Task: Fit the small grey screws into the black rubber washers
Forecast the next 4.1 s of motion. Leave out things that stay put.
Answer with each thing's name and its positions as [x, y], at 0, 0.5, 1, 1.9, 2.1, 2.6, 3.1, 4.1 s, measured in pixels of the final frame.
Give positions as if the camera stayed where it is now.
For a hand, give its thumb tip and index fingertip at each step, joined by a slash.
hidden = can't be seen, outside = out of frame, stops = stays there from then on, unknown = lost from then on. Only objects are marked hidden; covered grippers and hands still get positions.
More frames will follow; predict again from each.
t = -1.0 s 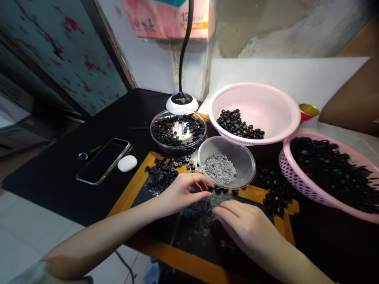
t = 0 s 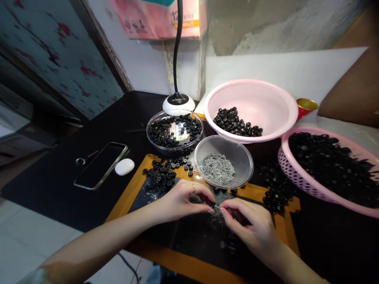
small black rubber washer: [212, 205] [213, 207] [213, 209] [213, 199] [212, 200] [214, 209] [214, 211] [215, 216]
left hand: [214, 214]/[215, 203] [215, 215]/[215, 205] [216, 217]/[213, 210] [214, 208]/[212, 199] [213, 208]/[212, 199] [215, 219]/[217, 208] [215, 219]/[219, 211] [216, 226]/[220, 215]
right hand: [224, 211]/[221, 213] [223, 213]/[221, 215] [221, 213]/[218, 215] [249, 174]/[246, 170] [256, 176]/[259, 168] [228, 222]/[226, 208] [228, 220]/[224, 209] [223, 224]/[223, 215]

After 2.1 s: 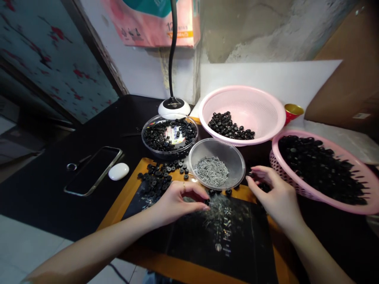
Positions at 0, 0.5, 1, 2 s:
small black rubber washer: [207, 203] [208, 211] [208, 213] [210, 218]
left hand: [208, 210]/[207, 201] [209, 221]/[211, 210] [209, 221]/[213, 213] [211, 228]/[214, 217]
right hand: [248, 178]/[251, 170] [223, 223]/[220, 210] [222, 222]/[218, 210] [217, 226]/[218, 217]

